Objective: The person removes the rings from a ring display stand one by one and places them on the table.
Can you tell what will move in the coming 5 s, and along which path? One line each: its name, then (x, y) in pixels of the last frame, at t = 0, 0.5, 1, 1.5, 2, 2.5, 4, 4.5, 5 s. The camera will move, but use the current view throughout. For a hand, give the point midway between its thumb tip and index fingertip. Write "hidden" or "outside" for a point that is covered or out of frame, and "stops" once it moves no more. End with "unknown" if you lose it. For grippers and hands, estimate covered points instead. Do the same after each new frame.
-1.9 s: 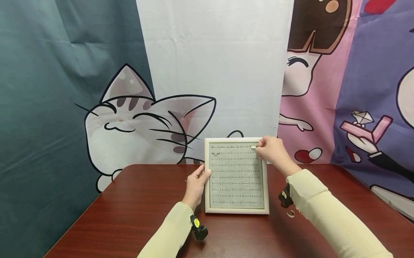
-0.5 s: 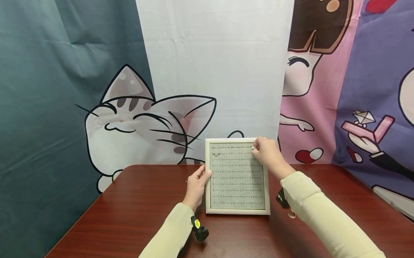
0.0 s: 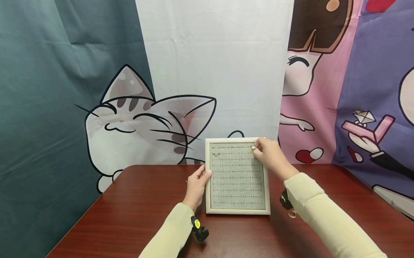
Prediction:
wide white-silver ring: (254, 148) (254, 148) (257, 145) (268, 162) (284, 180) (291, 196) (300, 222) stops
right hand: (257, 149) (259, 150) (261, 151) (272, 166) (288, 186) (295, 202) (305, 229) stops

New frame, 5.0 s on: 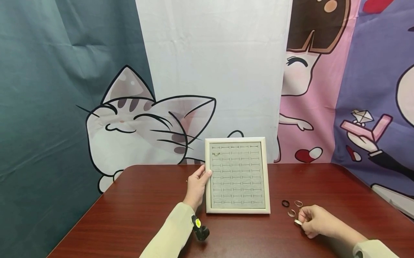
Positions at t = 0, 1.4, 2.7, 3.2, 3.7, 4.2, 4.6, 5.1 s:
right hand: (304, 230) (262, 175) (218, 157) stops

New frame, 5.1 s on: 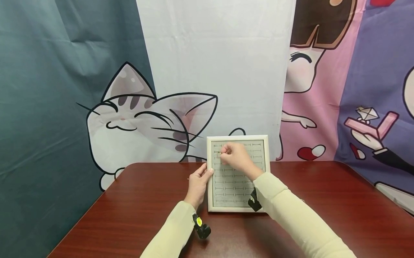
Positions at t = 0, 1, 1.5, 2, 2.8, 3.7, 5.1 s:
thin decorated metal ring: (221, 153) (243, 155) (252, 158) (262, 168) (280, 180) (300, 198) hidden
right hand: (222, 157) (245, 158) (254, 163) (265, 172) (283, 185) (305, 204) unknown

